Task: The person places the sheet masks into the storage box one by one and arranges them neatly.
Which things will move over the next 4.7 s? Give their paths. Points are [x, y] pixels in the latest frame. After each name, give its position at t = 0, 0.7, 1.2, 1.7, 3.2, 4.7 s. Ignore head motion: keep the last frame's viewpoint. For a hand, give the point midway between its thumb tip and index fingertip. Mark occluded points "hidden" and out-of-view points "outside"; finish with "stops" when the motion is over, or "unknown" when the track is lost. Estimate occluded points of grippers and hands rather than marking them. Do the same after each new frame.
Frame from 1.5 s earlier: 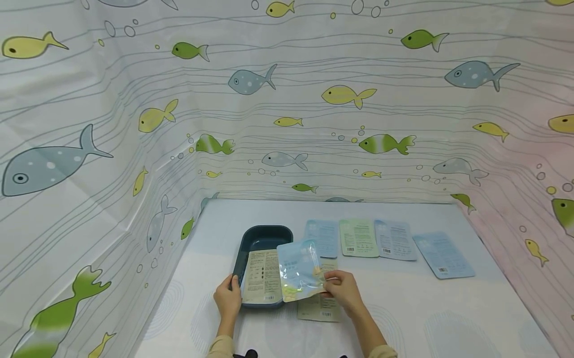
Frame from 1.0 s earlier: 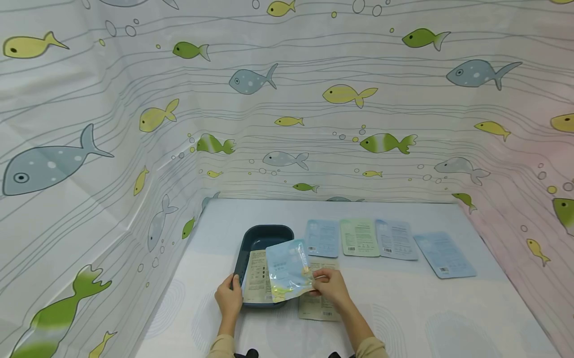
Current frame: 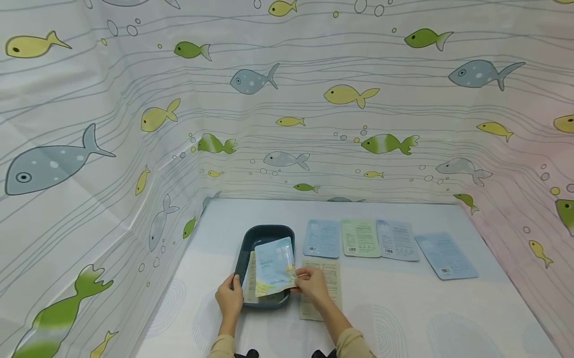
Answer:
blue sheet mask with yellow flowers: [275, 266] [269, 269] [263, 275] stops
right hand: [290, 282] [281, 278] [276, 280] [272, 284] [318, 292] [334, 305]

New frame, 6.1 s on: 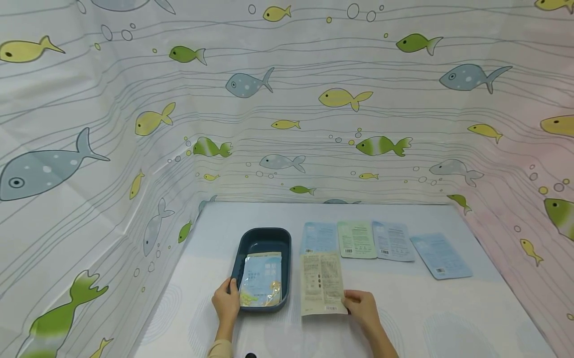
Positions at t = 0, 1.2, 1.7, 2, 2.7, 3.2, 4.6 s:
beige sheet mask packet: [322, 283] [310, 267] [298, 263] [291, 263] [279, 266] [274, 267] [265, 275]
right hand: [339, 300] [325, 282] [313, 277] [305, 276] [293, 279] [288, 280] [275, 287]

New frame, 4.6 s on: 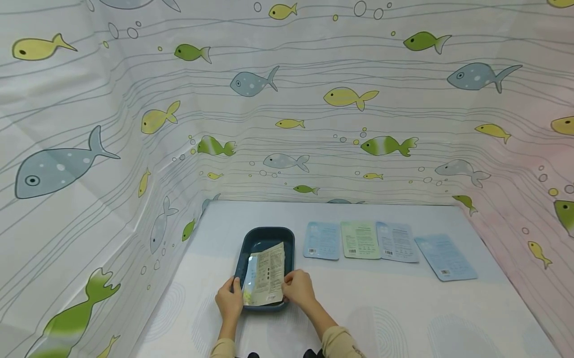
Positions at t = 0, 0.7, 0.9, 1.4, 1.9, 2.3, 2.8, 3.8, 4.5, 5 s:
right hand: [278, 286] [276, 287] [276, 288] [277, 288] [276, 289] [307, 280] [379, 281] [470, 279] [463, 272] [467, 277]

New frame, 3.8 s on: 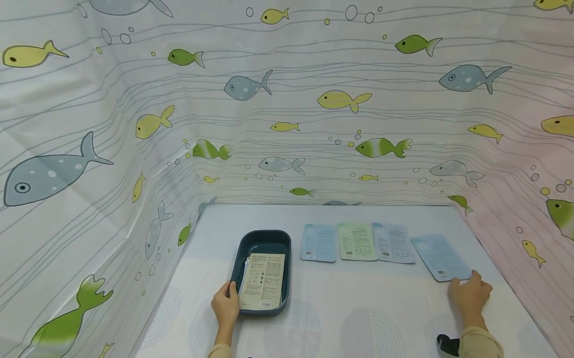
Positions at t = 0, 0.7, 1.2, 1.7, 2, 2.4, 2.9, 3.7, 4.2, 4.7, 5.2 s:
light blue sheet mask packet: [441, 258] [440, 257] [440, 259] [444, 261] [444, 260] [444, 261] [439, 263] [419, 262] [405, 265] [389, 265] [373, 264]
right hand: [466, 279] [459, 272] [463, 277] [466, 282] [465, 285] [459, 285] [453, 289] [436, 291] [422, 290] [406, 289] [393, 288]

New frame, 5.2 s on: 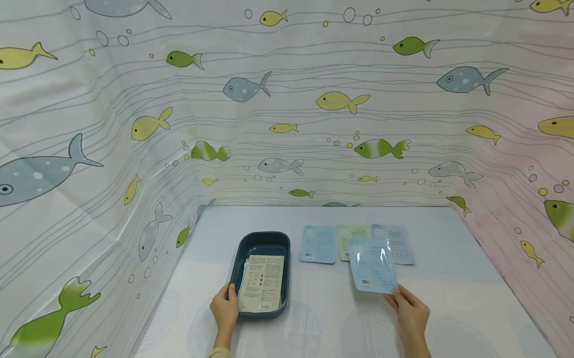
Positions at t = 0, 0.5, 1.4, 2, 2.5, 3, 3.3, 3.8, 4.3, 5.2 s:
light blue sheet mask packet: [372, 266] [356, 265] [328, 266] [319, 266] [300, 265] [284, 267] [277, 267] [272, 271] [266, 274] [258, 283]
right hand: [392, 290] [376, 287] [348, 286] [338, 286] [317, 284] [300, 283] [292, 282] [282, 284] [276, 285] [267, 297]

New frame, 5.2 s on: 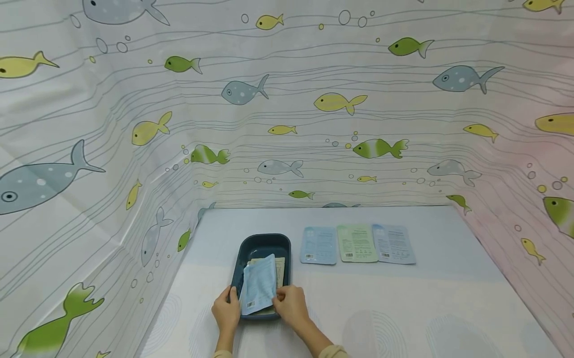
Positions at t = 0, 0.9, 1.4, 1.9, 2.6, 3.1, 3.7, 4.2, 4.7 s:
right hand: [269, 299] [274, 298] [298, 286] [348, 272] [385, 263] [400, 259] [409, 257] [404, 260] [413, 265]

